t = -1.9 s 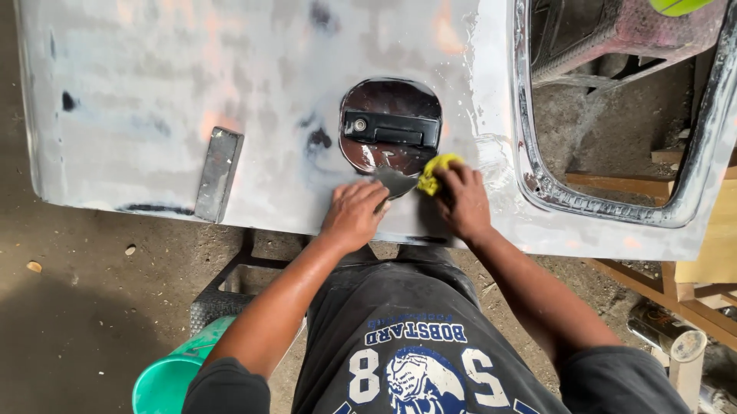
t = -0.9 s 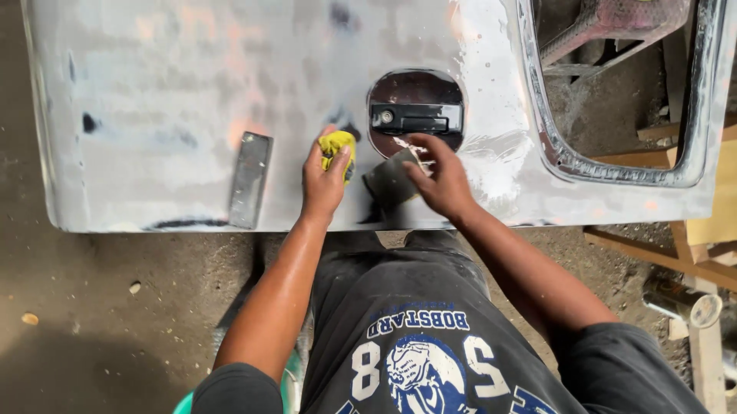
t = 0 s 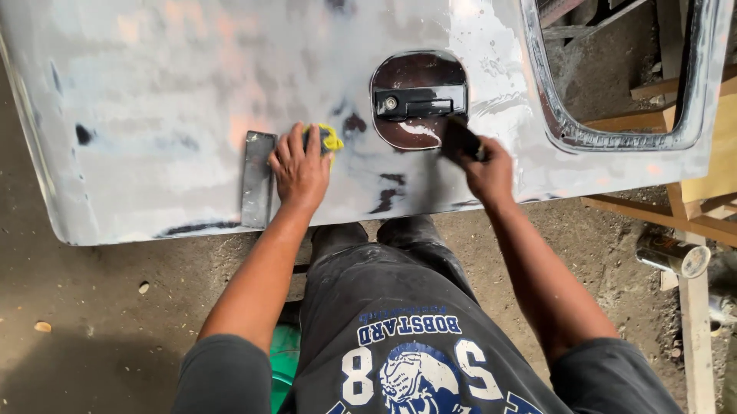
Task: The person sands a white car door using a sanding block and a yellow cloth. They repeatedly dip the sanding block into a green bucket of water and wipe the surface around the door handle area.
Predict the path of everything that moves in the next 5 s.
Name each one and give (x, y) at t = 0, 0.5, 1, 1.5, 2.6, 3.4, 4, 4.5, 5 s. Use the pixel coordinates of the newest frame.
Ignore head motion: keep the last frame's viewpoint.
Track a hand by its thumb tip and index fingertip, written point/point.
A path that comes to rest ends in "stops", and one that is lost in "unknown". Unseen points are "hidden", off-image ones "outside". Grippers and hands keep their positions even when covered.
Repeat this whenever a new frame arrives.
yellow cloth: (325, 141) (334, 139) (349, 132) (335, 134) (335, 135) (338, 133) (349, 131) (451, 142) (341, 144)
folded dark sandpaper: (459, 140) (436, 143) (424, 149) (404, 145) (432, 134) (403, 139) (457, 136) (522, 119) (391, 144)
left hand: (333, 162)/(317, 127) (343, 158)/(325, 125) (351, 151)/(335, 117) (335, 155)/(332, 122) (337, 156)/(332, 121) (340, 155)/(334, 119) (351, 153)/(342, 119) (443, 149)/(449, 126) (346, 169)/(333, 134)
right hand: (459, 155)/(467, 143) (450, 157)/(434, 127) (437, 165)/(421, 139) (406, 171)/(392, 136) (433, 139)/(423, 128) (412, 152)/(399, 131) (455, 144)/(451, 139) (522, 130)/(521, 109) (397, 176)/(385, 135)

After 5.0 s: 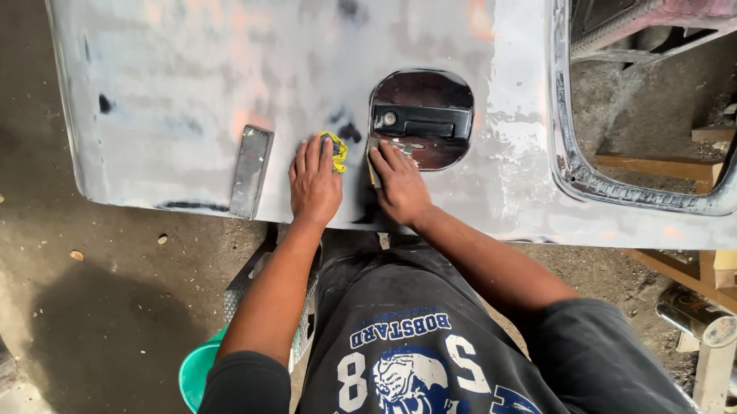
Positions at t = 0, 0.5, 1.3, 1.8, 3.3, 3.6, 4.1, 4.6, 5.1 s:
yellow cloth: (333, 152) (333, 155) (334, 152) (334, 154) (335, 153) (335, 153) (333, 154) (366, 155) (441, 175)
folded dark sandpaper: (381, 160) (387, 161) (384, 158) (385, 162) (449, 155) (402, 169) (419, 164) (461, 174) (547, 174)
left hand: (335, 177)/(325, 141) (334, 176)/(328, 139) (334, 176)/(329, 139) (335, 175)/(329, 138) (336, 176)/(330, 139) (335, 175)/(330, 138) (336, 174)/(328, 138) (371, 175)/(353, 140) (434, 191)/(444, 169)
right hand: (382, 192)/(376, 149) (390, 183)/(387, 146) (391, 186)/(391, 149) (387, 184)/(382, 152) (438, 168)/(434, 148) (408, 185)/(400, 158) (424, 176)/(416, 153) (466, 194)/(451, 168) (543, 208)/(543, 162)

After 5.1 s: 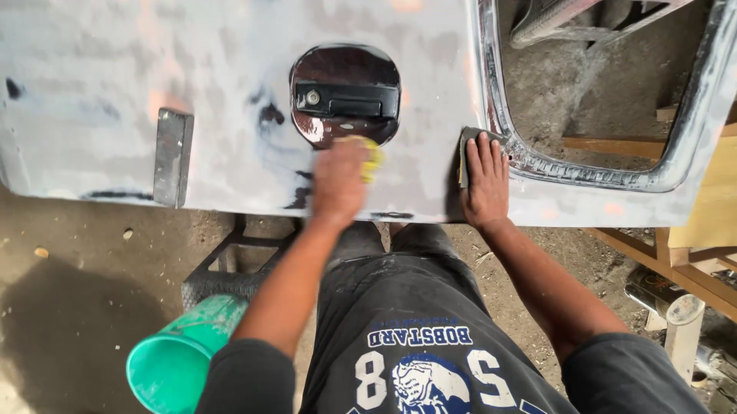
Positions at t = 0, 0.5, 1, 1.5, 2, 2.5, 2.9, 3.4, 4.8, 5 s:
yellow cloth: (365, 158) (276, 166) (296, 171) (290, 143) (392, 73) (372, 73) (273, 70) (262, 73) stops
folded dark sandpaper: (477, 154) (391, 185) (385, 173) (422, 108) (417, 110) (413, 93) (360, 70) (344, 66) (345, 67) (351, 64)
left hand: (359, 174)/(368, 151) (289, 187)/(263, 159) (311, 189)/(284, 159) (297, 165)/(276, 133) (392, 84)/(387, 70) (361, 81)/(364, 72) (276, 93)/(275, 71) (272, 97)/(254, 69) stops
right hand: (475, 189)/(471, 141) (406, 216)/(374, 186) (388, 198)/(374, 170) (415, 147)/(404, 96) (414, 144)/(404, 93) (410, 134)/(401, 81) (357, 107)/(347, 52) (349, 84)/(345, 65) (346, 78)/(340, 58) (346, 74)/(343, 57)

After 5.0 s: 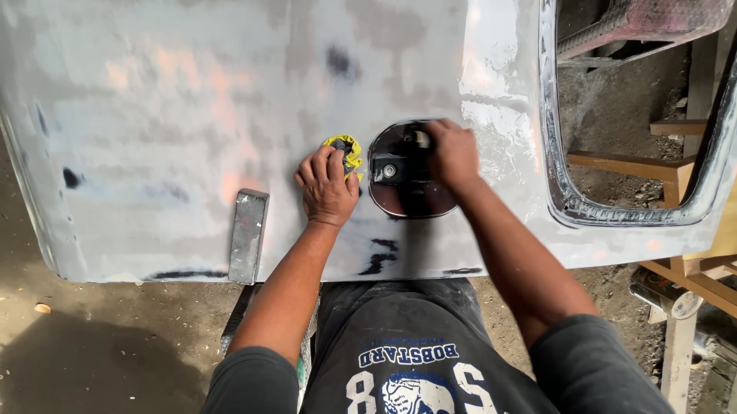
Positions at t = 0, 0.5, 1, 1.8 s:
yellow cloth: (343, 155) (360, 147) (483, 145) (387, 300)
folded dark sandpaper: (428, 138) (408, 143) (502, 166) (407, 268)
left hand: (351, 174)/(339, 151) (369, 167)/(356, 145) (485, 163)/(484, 148) (373, 313)/(374, 293)
right hand: (424, 148)/(420, 132) (415, 147)/(409, 133) (497, 166)/(496, 167) (410, 269)/(399, 264)

